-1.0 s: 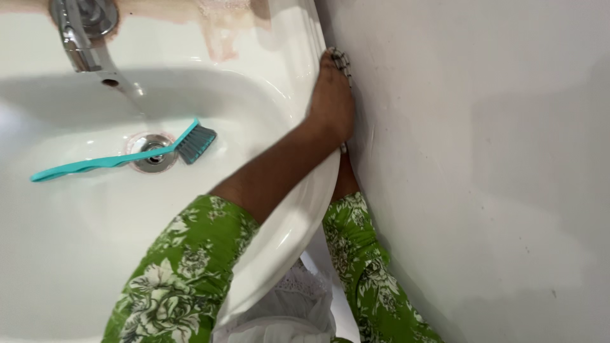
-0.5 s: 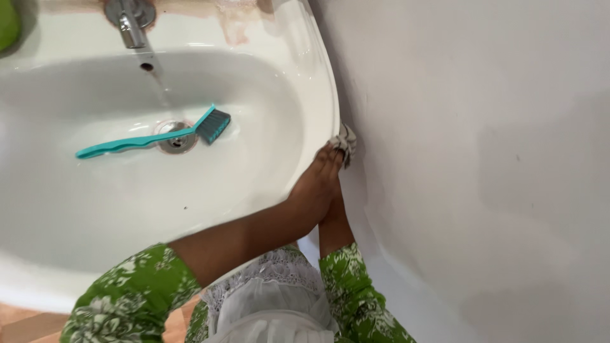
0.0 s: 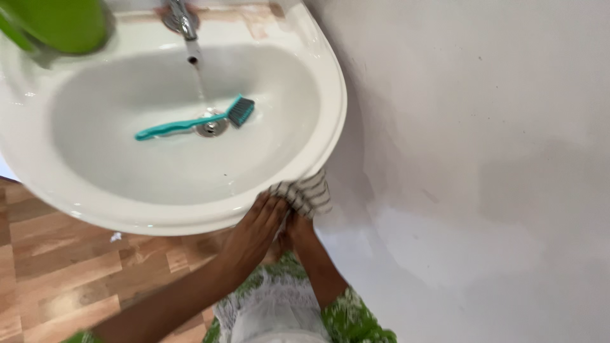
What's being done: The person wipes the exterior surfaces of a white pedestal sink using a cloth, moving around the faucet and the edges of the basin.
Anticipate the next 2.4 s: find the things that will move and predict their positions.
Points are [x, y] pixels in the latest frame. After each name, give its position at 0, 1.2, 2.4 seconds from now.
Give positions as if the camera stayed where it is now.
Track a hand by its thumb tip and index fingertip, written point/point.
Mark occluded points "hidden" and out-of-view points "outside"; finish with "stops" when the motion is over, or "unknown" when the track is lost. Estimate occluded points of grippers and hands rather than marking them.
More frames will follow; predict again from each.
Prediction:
striped cleaning cloth: [303, 195] [91, 198] [163, 211]
left hand: [262, 239]/[280, 208] [116, 226]/[123, 211] [164, 231]/[177, 205]
right hand: [276, 196]/[286, 186] [90, 241]/[61, 227] [192, 242]/[149, 249]

